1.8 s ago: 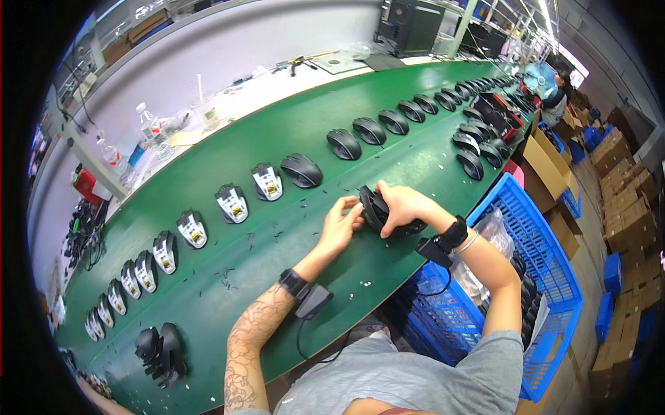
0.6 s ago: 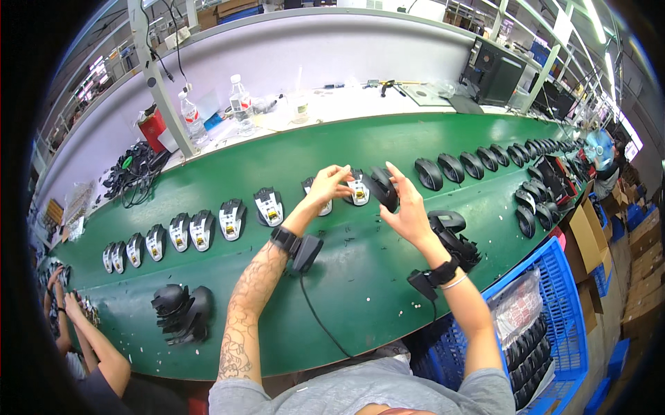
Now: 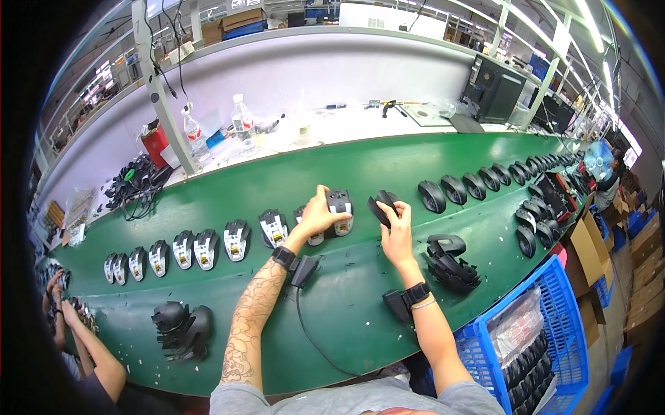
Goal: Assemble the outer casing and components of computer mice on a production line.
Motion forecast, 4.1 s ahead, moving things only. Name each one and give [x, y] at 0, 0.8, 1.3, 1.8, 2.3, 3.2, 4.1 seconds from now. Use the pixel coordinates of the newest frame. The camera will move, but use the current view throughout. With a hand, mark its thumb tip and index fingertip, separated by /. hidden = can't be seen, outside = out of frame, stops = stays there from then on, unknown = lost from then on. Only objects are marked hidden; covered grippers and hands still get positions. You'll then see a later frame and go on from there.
black mouse top shell: [383, 207] [348, 219] [338, 219] [339, 221] [349, 220] [356, 200] [384, 204]
white and black mouse body: [340, 211] [347, 227] [339, 225] [339, 227] [351, 225] [356, 203] [384, 207]
black mouse top shell: [447, 244] [447, 244] [447, 244] [447, 244] [447, 244] [437, 239] [384, 212]
left hand: [349, 217]/[328, 192] [329, 205]/[340, 206] [352, 225]/[337, 210] [350, 227]/[340, 206] [352, 217]/[350, 213] [380, 220]/[371, 196] [368, 205]/[363, 209]
right hand: [385, 225]/[384, 203] [352, 239]/[365, 211] [350, 238]/[356, 210] [371, 226]/[360, 228] [380, 217]/[377, 225] [447, 243]/[444, 227] [387, 227]/[400, 197]

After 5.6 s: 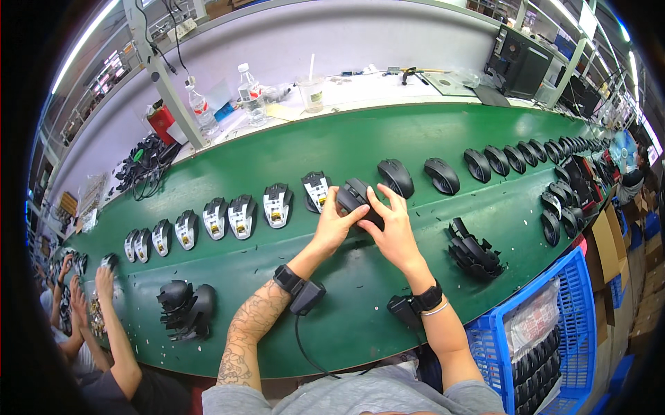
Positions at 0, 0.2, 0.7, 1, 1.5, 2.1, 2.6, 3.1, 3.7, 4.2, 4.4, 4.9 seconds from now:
black mouse top shell: [359, 200] [354, 196] [356, 200] [378, 193] [381, 186] [388, 188] stops
white and black mouse body: [356, 207] [352, 204] [355, 207] [378, 199] [381, 191] [388, 191] stops
black mouse top shell: hidden hidden hidden hidden hidden [387, 191] [383, 189] [381, 190] [355, 196] [350, 195] [340, 193] [343, 195]
white and black mouse body: [317, 192] [317, 192] [317, 192] [317, 192] [317, 192] [317, 192] [317, 192] [345, 179] [341, 202] [347, 203] [338, 201] [341, 203]
left hand: [364, 206]/[352, 193] [361, 204]/[343, 186] [351, 201]/[337, 185] [366, 190]/[346, 174] [381, 199]/[367, 171] [387, 186]/[392, 188] [369, 174]/[375, 178] [361, 186]/[339, 157] [326, 178]/[346, 180] [363, 205]/[341, 179] [351, 200]/[330, 174] [351, 201]/[336, 178]
right hand: [363, 223]/[371, 189] [366, 210]/[372, 184] [377, 203]/[371, 202] [383, 199]/[398, 190] [454, 217]/[453, 215] [406, 189]/[415, 167] [377, 209]/[391, 170] [378, 208]/[381, 185] [355, 212]/[371, 184] [352, 219]/[365, 190] [359, 202]/[367, 180] [376, 201]/[366, 202]

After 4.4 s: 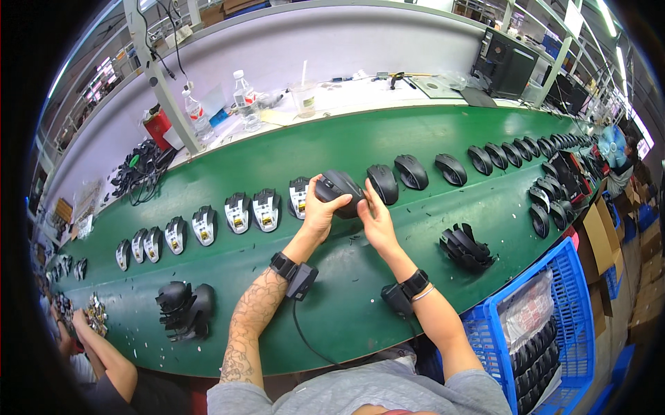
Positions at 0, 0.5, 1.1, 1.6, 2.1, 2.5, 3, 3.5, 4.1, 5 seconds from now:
black mouse top shell: [339, 192] [341, 194] [345, 197] [347, 200] [344, 190] [360, 185] [378, 179] stops
white and black mouse body: [338, 199] [340, 201] [345, 206] [347, 208] [344, 197] [360, 190] [378, 182] stops
black mouse top shell: hidden hidden hidden hidden hidden [476, 264] [473, 260] [470, 265] [363, 220] [363, 199]
white and black mouse body: [299, 197] [299, 197] [299, 197] [299, 197] [299, 197] [299, 197] [299, 197] [299, 197] [299, 197] [339, 188]
left hand: [350, 198]/[329, 175] [350, 199]/[335, 178] [324, 178]/[337, 181] [338, 194]/[343, 197] [341, 183]/[343, 185] [362, 184]/[356, 162] [482, 375]/[526, 365] [382, 349]/[406, 370] [356, 207]/[357, 210] [346, 193]/[332, 170]
right hand: [358, 199]/[364, 179] [373, 199]/[363, 201] [374, 193]/[362, 202] [374, 193]/[361, 204] [394, 208]/[407, 198] [472, 270]/[482, 261] [474, 264]/[481, 256] [473, 264]/[481, 249] [363, 236]/[375, 202] [361, 210]/[365, 193]

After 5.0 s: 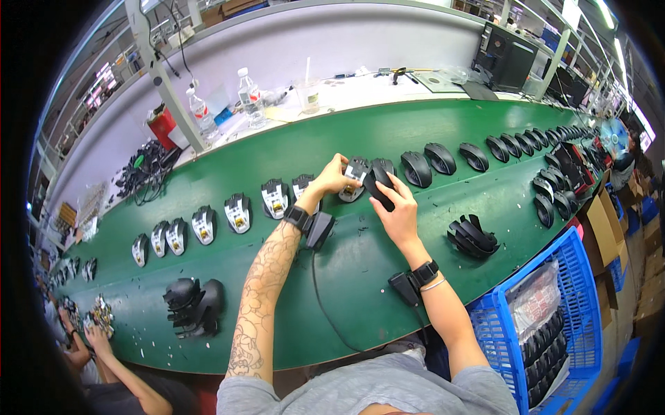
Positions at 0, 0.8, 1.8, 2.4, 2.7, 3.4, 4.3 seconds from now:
black mouse top shell: [379, 189] [360, 190] [363, 182] [378, 171] [394, 168] stops
white and black mouse body: [353, 179] [358, 198] [358, 189] [375, 174] [398, 172] stops
black mouse top shell: hidden hidden hidden hidden hidden [474, 234] [357, 195]
left hand: [359, 185]/[345, 164] [352, 186]/[351, 179] [354, 180]/[346, 172] [379, 178]/[364, 161] [461, 217]/[469, 196] [460, 249]/[464, 243] [352, 174]/[350, 179]
right hand: [376, 201]/[380, 184] [359, 215]/[368, 183] [380, 190]/[377, 192] [380, 196]/[387, 186] [384, 199]/[393, 188] [375, 200]/[377, 192] [358, 213]/[367, 174]

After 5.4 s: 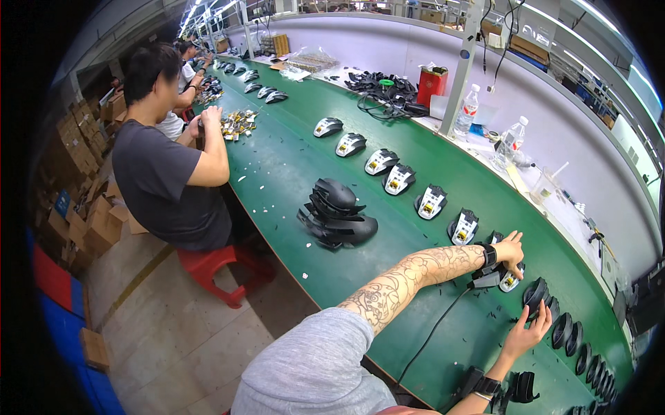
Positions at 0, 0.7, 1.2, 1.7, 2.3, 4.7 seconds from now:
black mouse top shell: [534, 298] [537, 300] [517, 294] [513, 281] [518, 291] [541, 296]
white and black mouse body: [510, 276] [510, 282] [504, 296] [503, 283] [509, 292] [550, 304]
black mouse top shell: [505, 407] [505, 407] [505, 407] [505, 407] [505, 407] [552, 334]
left hand: [517, 284]/[514, 258] [515, 270]/[520, 275] [513, 271]/[519, 278] [514, 286]/[516, 263] [513, 278]/[515, 277] [541, 336]/[539, 329]
right hand: [532, 309]/[544, 302] [519, 305]/[547, 300] [505, 303]/[529, 298] [516, 300]/[517, 294] [524, 309]/[514, 306] [525, 322]/[530, 319]

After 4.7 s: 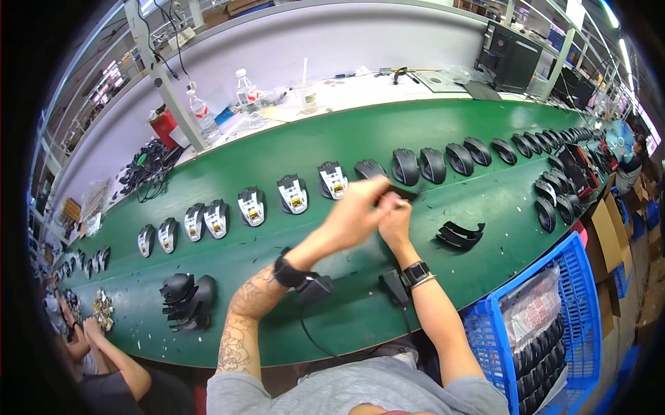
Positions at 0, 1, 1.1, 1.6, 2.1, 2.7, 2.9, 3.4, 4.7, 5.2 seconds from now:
black mouse top shell: [402, 192] [373, 193] [382, 182] [373, 178] [380, 178] [365, 182] [370, 183] [361, 178] [363, 172] [370, 171]
white and black mouse body: [332, 179] [332, 179] [332, 179] [352, 167] [358, 182] [358, 196] [364, 194] [358, 185] [363, 178] [370, 175]
left hand: [397, 203]/[389, 199] [372, 172]/[370, 180] [377, 162]/[376, 173] [371, 173]/[338, 150] [352, 162]/[359, 161] [346, 166]/[358, 164] [361, 171]/[363, 167] [366, 177]/[348, 161] [358, 164]/[352, 162] [431, 200]/[434, 170]
right hand: [386, 200]/[387, 192] [367, 206]/[378, 176] [377, 197]/[391, 168] [387, 189]/[387, 171] [383, 195]/[388, 169] [374, 197]/[381, 175] [376, 198]/[382, 174] [390, 186]/[384, 176] [393, 191]/[388, 190] [388, 193]/[388, 189]

